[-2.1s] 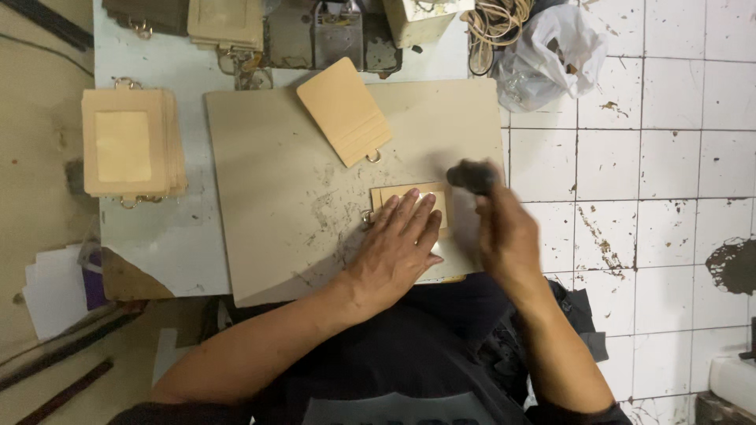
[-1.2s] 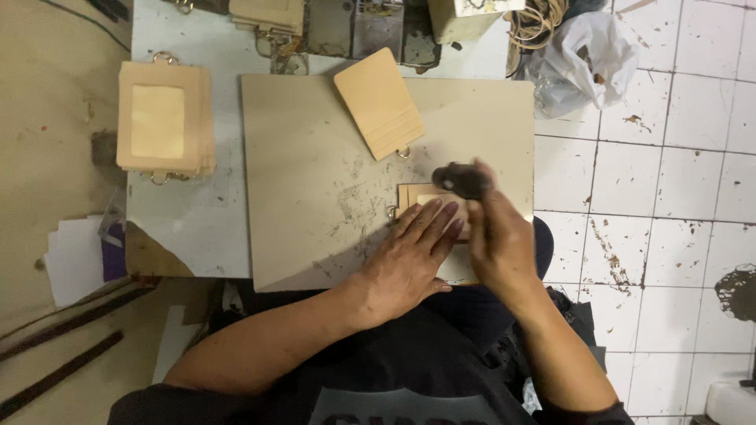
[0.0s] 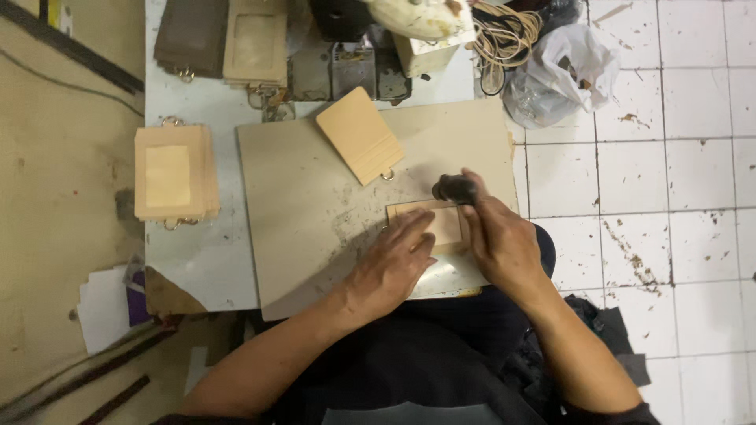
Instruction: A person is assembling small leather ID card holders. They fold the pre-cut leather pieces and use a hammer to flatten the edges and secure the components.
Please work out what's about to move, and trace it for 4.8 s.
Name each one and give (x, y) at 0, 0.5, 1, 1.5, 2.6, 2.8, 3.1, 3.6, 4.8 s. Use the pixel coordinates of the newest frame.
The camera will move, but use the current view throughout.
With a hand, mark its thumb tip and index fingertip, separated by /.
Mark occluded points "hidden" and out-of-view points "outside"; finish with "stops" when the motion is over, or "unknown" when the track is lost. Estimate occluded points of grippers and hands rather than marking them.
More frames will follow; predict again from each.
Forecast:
black ball-peen hammer: (464, 197) (491, 201) (484, 228) (492, 179) (516, 210) (508, 213) (506, 223) (470, 252) (515, 184)
tan leather card holder: (426, 227) (436, 225) (442, 226) (456, 208) (447, 208) stops
left hand: (438, 261)/(434, 239) (446, 255)/(438, 229) (448, 255)/(440, 225) (462, 227)/(460, 196) (437, 214)/(452, 195) (436, 216)/(444, 180) (433, 204)/(432, 173) (431, 206)/(426, 175) (445, 246)/(427, 188)
right hand: (464, 206)/(463, 170) (499, 210)/(498, 178) (496, 243)/(496, 210) (502, 189)/(504, 156) (523, 219)/(527, 181) (508, 218)/(515, 190) (506, 235)/(506, 215) (477, 260)/(470, 224) (523, 198)/(522, 161)

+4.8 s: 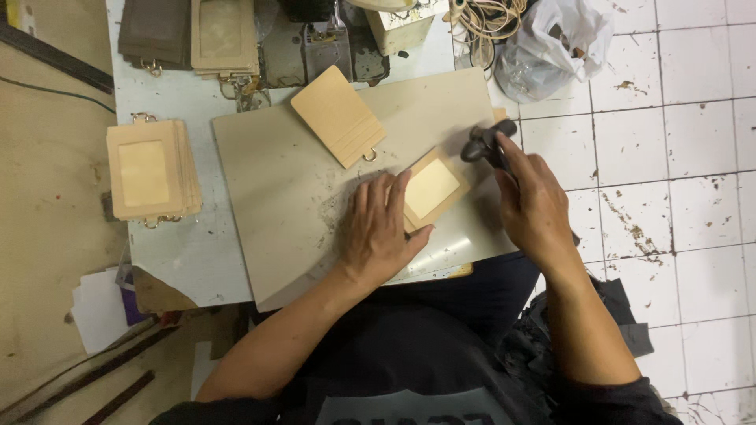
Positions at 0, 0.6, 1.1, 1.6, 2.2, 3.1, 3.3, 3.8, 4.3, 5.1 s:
black ball-peen hammer: (499, 161) (471, 155) (478, 162) stops
tan leather card holder: (424, 192) (424, 208) (427, 230) (413, 210) (406, 201) (417, 228) (309, 199) (108, 159) (124, 159) (132, 165)
left hand: (428, 228)/(406, 170) (409, 245)/(398, 210) (439, 246)/(416, 203) (416, 233)/(386, 175) (430, 235)/(376, 160) (431, 257)/(426, 221) (339, 226)/(286, 183) (154, 167)/(44, 136) (185, 158)/(72, 139) (320, 114)/(297, 102)
right hand: (504, 174)/(501, 136) (489, 167)/(474, 138) (463, 232)/(477, 197) (454, 234)/(470, 196) (458, 235)/(479, 203) (461, 222)/(464, 204) (442, 198)/(443, 184) (419, 188)/(418, 174) (417, 191)/(414, 177) (413, 197)/(406, 192)

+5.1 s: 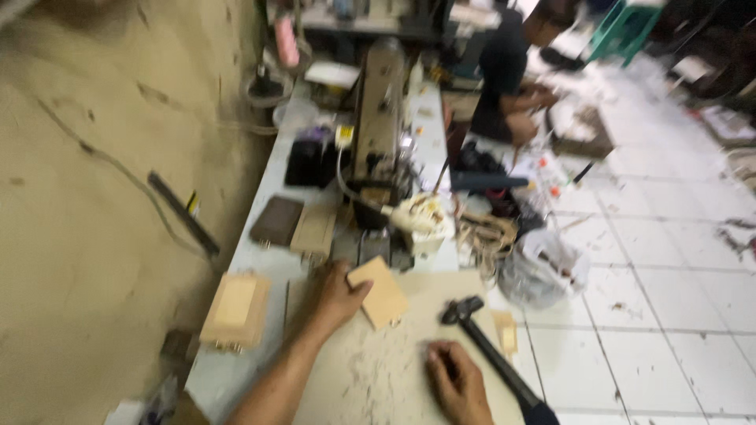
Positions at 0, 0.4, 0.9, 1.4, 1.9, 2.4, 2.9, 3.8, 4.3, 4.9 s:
tan leather card holder: (378, 293) (401, 302) (456, 329) (490, 349) (469, 348) (475, 352) (479, 365) (479, 376) stops
left hand: (368, 284)/(353, 274) (396, 298)/(391, 285) (446, 353)/(440, 322) (442, 330)/(441, 293) (445, 334)/(446, 335) (453, 336)/(455, 324) (455, 333)/(468, 325) (453, 348)/(463, 334) (453, 348)/(463, 335) (463, 354)/(463, 334)
right hand: (432, 356)/(426, 352) (410, 350)/(437, 311) (443, 356)/(483, 282) (510, 374)/(471, 299) (526, 361)/(493, 318) (506, 341)/(495, 349) (503, 343)/(495, 353) (499, 353)/(504, 376) (495, 352)/(506, 381) (492, 350)/(504, 379)

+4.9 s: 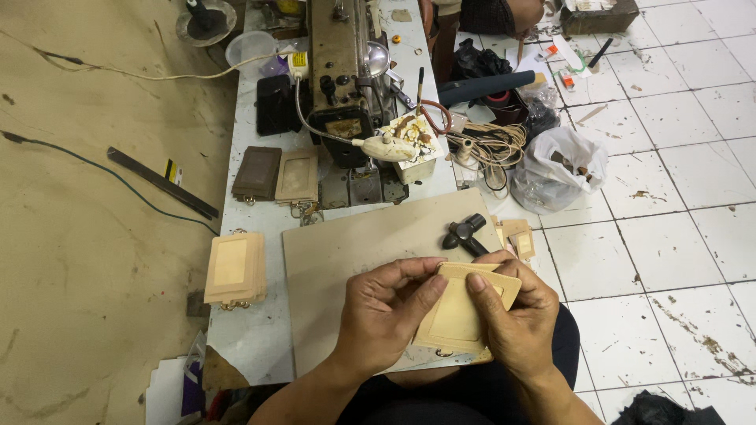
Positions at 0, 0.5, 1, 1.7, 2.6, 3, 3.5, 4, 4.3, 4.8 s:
tan leather card holder: (463, 307) (459, 300) (443, 289) (448, 288) (453, 285) (457, 283) (467, 294) (468, 301) (475, 293) (474, 296)
left hand: (443, 286)/(443, 265) (435, 277)/(436, 265) (411, 266)/(413, 252) (416, 273)/(418, 259) (429, 277)/(438, 262) (441, 281)/(453, 268) (461, 286)/(471, 271) (464, 284)/(472, 266) (452, 299)/(461, 277) (450, 303)/(464, 287)
right hand: (474, 276)/(490, 303) (468, 276)/(484, 300) (480, 275)/(482, 247) (490, 276)/(482, 264) (489, 279)/(481, 272) (477, 286)/(472, 274) (471, 289)/(468, 282) (473, 283)/(469, 283) (510, 267)/(504, 259) (505, 271)/(498, 269)

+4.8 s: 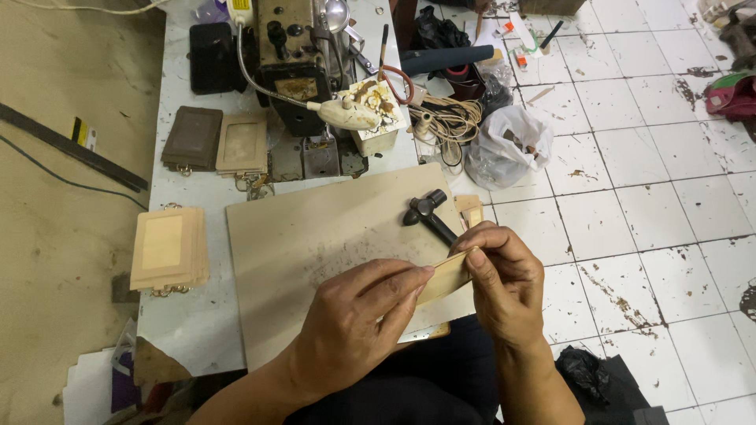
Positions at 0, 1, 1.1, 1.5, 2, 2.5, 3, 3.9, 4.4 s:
tan leather card holder: (439, 279) (433, 261) (429, 264) (422, 267) (420, 270) (416, 276) (427, 289) (403, 241) (412, 272)
left hand: (415, 287)/(431, 270) (417, 273)/(417, 266) (419, 274)/(423, 268) (405, 284)/(400, 263) (411, 281)/(411, 269) (388, 272)/(390, 250) (401, 284)/(420, 268) (397, 273)/(356, 220) (398, 260)/(398, 218)
right hand: (471, 252)/(464, 249) (451, 280)/(449, 261) (442, 275)/(435, 265) (459, 270)/(450, 263) (436, 275)/(434, 267) (455, 263)/(452, 258) (451, 264)/(458, 251) (424, 266)/(436, 234) (434, 283)/(427, 252)

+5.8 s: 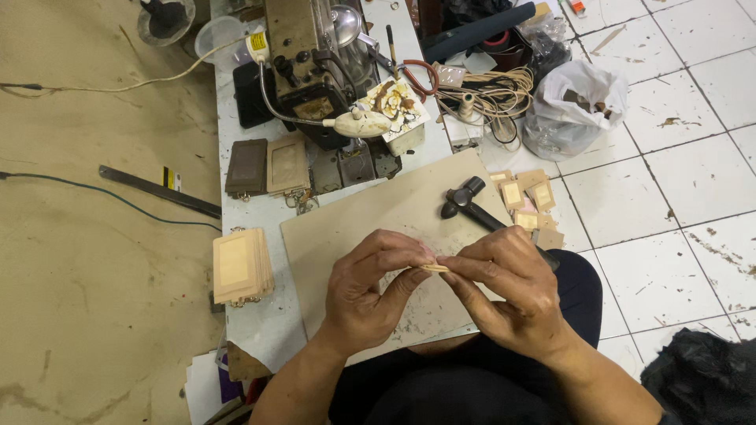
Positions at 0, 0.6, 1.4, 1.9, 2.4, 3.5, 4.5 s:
tan leather card holder: (435, 269) (425, 262) (423, 271) (417, 278) (426, 292) (441, 266) (449, 269)
left hand: (429, 271)/(430, 260) (391, 247)/(395, 245) (379, 252)/(383, 248) (397, 254)/(402, 242) (412, 283)/(429, 265) (413, 276)/(416, 274) (433, 273)/(430, 270)
right hand: (445, 273)/(443, 259) (459, 267)/(455, 258) (469, 265)/(462, 265) (463, 260)/(453, 251) (465, 267)/(467, 253) (478, 261)/(482, 255) (482, 262)/(483, 271)

